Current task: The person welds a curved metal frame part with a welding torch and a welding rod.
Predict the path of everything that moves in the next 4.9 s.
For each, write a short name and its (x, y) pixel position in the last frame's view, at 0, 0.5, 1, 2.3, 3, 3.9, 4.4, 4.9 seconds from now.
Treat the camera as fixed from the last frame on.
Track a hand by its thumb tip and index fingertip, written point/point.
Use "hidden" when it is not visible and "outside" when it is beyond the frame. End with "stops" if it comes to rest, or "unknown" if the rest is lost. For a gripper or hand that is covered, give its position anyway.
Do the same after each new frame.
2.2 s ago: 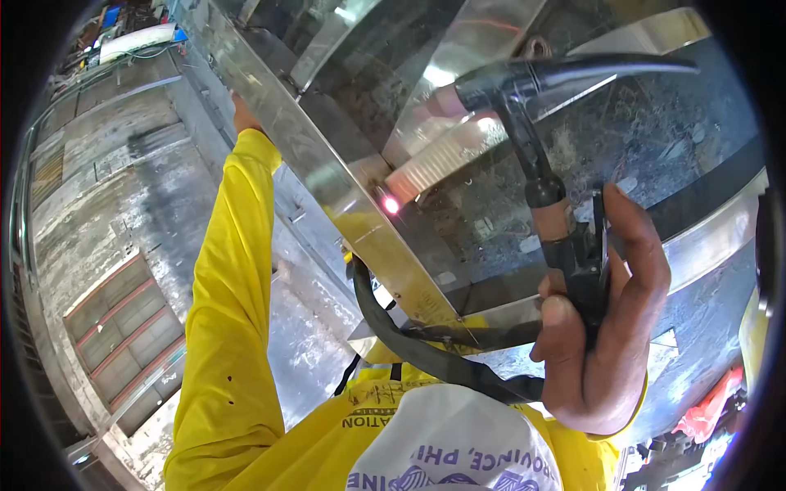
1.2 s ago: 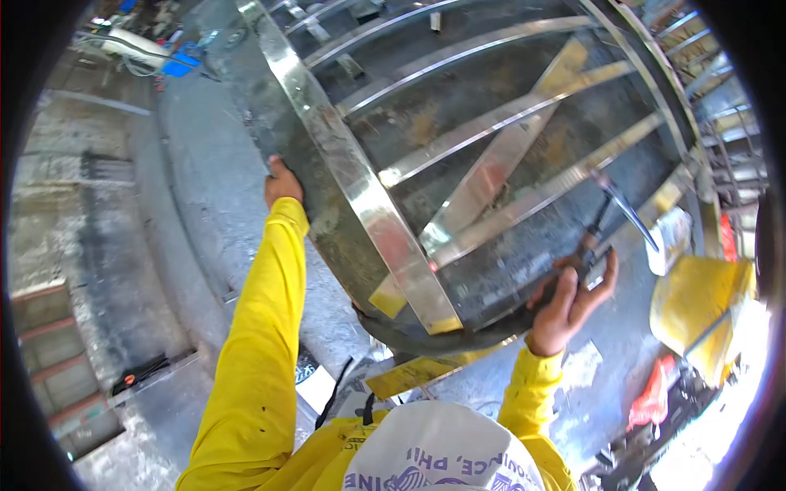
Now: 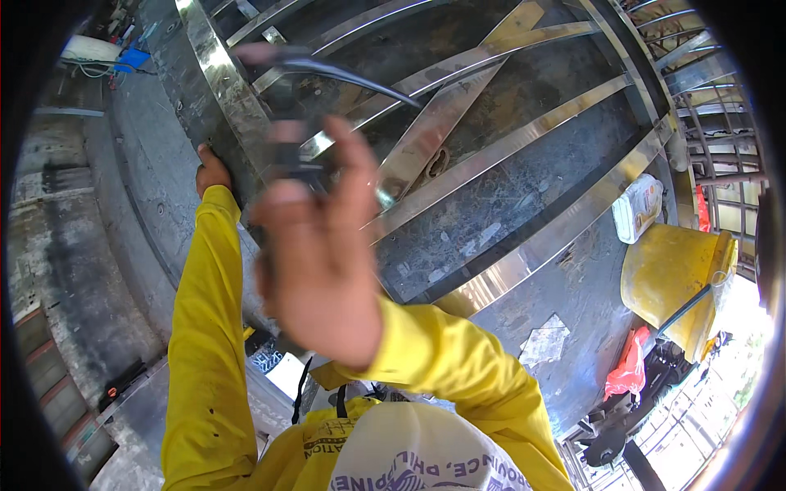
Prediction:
black TIG welding torch: (285, 120) (447, 11) (380, 161) (329, 173) (341, 167) (338, 166) (336, 169) (344, 170)
left hand: (200, 144)/(209, 169) (205, 144)/(213, 171) (196, 143)/(203, 171) (168, 151)/(187, 163) (181, 150)/(206, 154) (187, 148)/(202, 155) (189, 148)/(220, 147) (199, 149)/(222, 147)
right hand: (283, 191)/(327, 134) (425, 81)/(447, 2) (415, 215)/(409, 147) (393, 235)/(345, 173) (393, 231)/(355, 169) (387, 228)/(351, 172) (392, 235)/(352, 170) (378, 224)/(352, 167)

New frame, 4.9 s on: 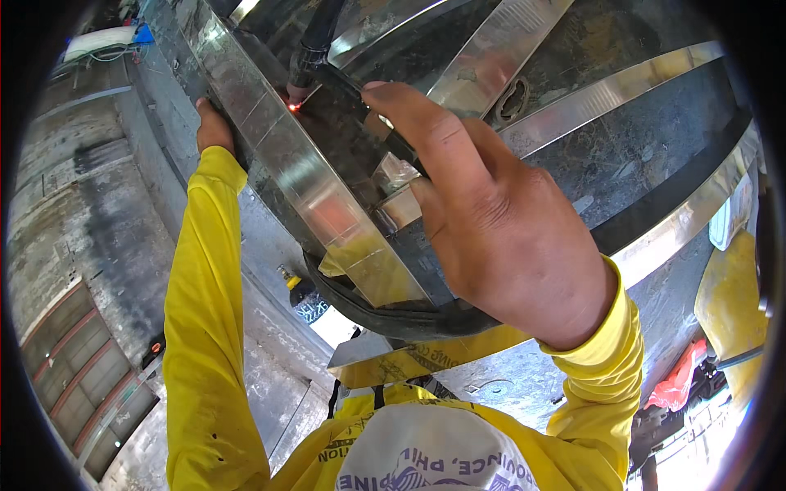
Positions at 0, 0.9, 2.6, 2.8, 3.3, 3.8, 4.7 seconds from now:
left hand: (212, 101)/(240, 94) (191, 103)/(221, 109) (195, 102)/(222, 117) (197, 98)/(225, 113) (198, 101)/(229, 109) (200, 100)/(231, 103) (204, 94)/(231, 89)
right hand: (425, 194)/(371, 96) (450, 195)/(390, 98) (417, 207)/(372, 105) (411, 202)/(377, 100) (418, 200)/(377, 95) (421, 193)/(377, 89) (414, 199)/(383, 90)

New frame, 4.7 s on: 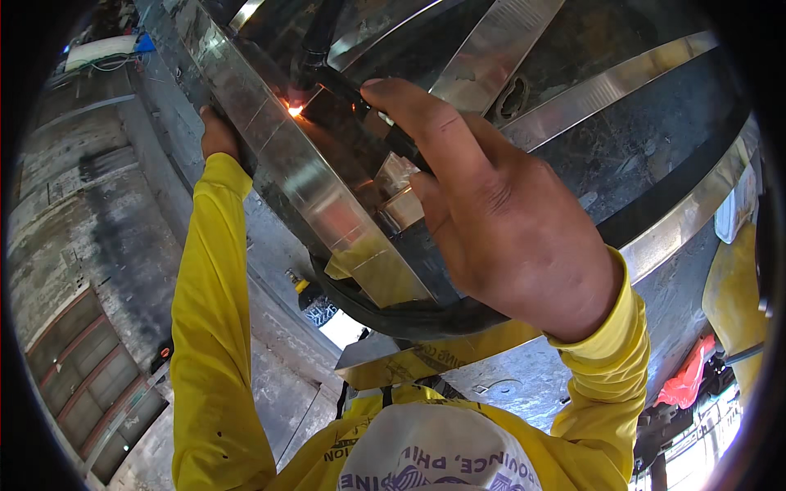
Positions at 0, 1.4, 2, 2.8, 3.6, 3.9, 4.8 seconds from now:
left hand: (211, 101)/(238, 96) (203, 111)/(240, 105) (213, 106)/(228, 115) (178, 115)/(205, 99) (207, 106)/(223, 127) (202, 112)/(232, 97) (207, 104)/(231, 122)
right hand: (417, 199)/(383, 93) (432, 197)/(384, 102) (441, 191)/(389, 99) (455, 201)/(397, 99) (443, 190)/(390, 100) stops

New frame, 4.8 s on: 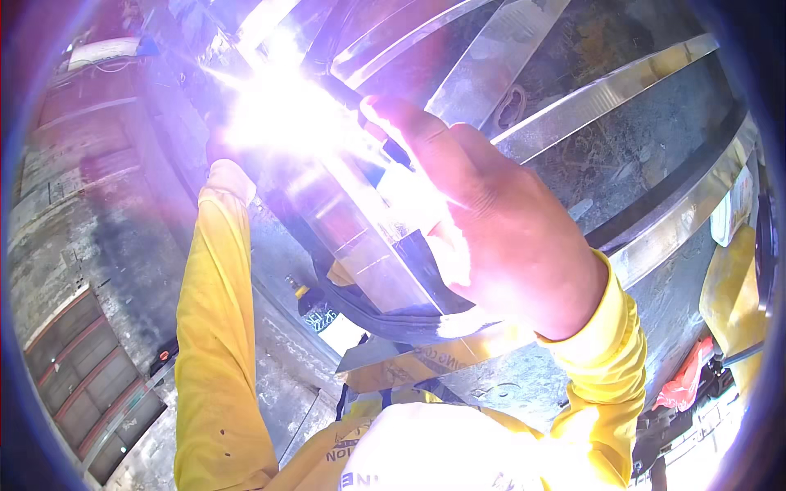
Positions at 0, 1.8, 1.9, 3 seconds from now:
black TIG welding torch: (357, 110) (338, 105) (353, 106) (343, 107)
left hand: (207, 110)/(231, 129) (197, 119)/(239, 111) (198, 121)/(238, 113) (206, 115)/(226, 112)
right hand: (439, 200)/(384, 118) (429, 198)/(377, 112) (428, 196)/(378, 110) (429, 199)/(373, 106)

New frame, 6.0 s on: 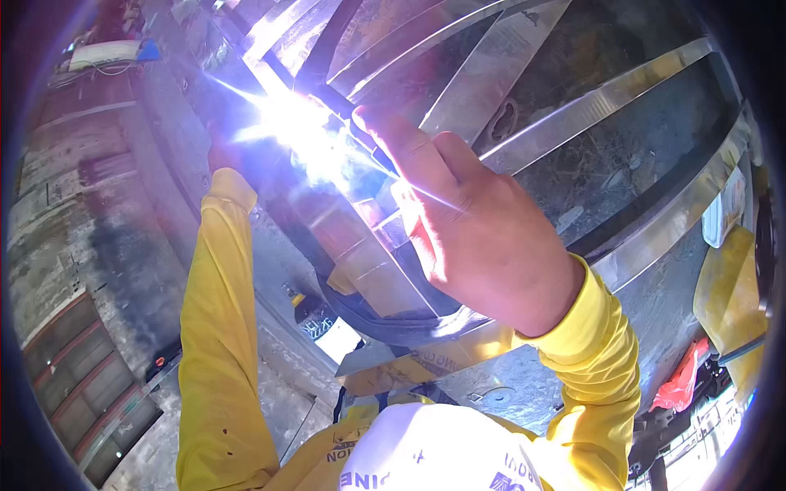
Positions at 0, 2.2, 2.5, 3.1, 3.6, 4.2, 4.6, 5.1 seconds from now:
black TIG welding torch: (349, 120) (315, 115) (316, 113) (282, 6) hidden hidden hidden outside
left hand: (200, 126)/(232, 124) (176, 128)/(208, 137) (178, 127)/(203, 143) (190, 125)/(211, 148) (198, 125)/(215, 148) (179, 85)/(193, 102) (167, 96)/(168, 110) (185, 90)/(198, 110)
right hand: (412, 200)/(365, 116) (398, 209)/(343, 111) (390, 204)/(346, 108) (345, 120)/outside unknown

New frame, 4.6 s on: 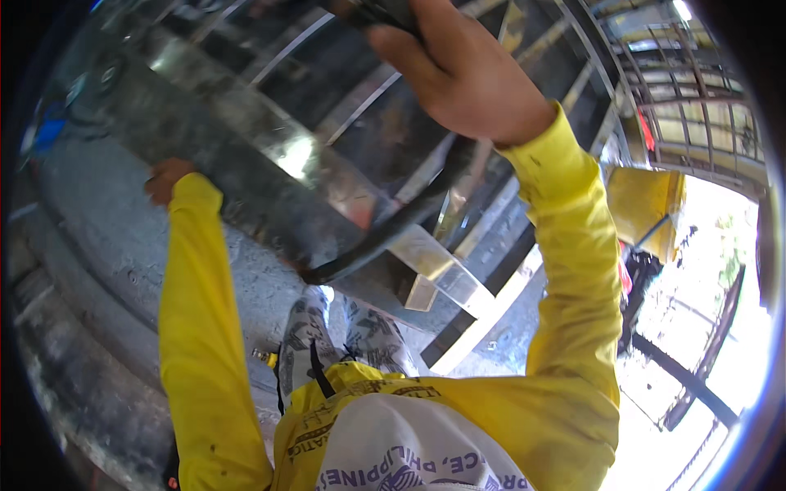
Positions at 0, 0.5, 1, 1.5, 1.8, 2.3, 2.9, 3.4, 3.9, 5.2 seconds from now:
black TIG welding torch: (368, 10) (367, 27) (324, 58) (319, 68) (319, 71) (319, 72) (320, 69) (326, 70) stops
left hand: (152, 168)/(153, 185) (178, 162)/(186, 182) (164, 159)/(174, 182) (159, 159)/(168, 182) (158, 160)/(168, 182) (159, 160)/(168, 184) (157, 162)/(170, 179) (164, 162)/(177, 175) (154, 166)/(169, 172) (157, 162)/(168, 179)
right hand: (376, 39)/outside (368, 60)/(355, 18) (365, 86)/(340, 41) (367, 98)/(331, 55) (369, 103)/(333, 62) (370, 108)/(331, 63) (365, 111)/(331, 59) (367, 113)/(337, 59) (366, 114)/(329, 66) (365, 122)/(330, 67)

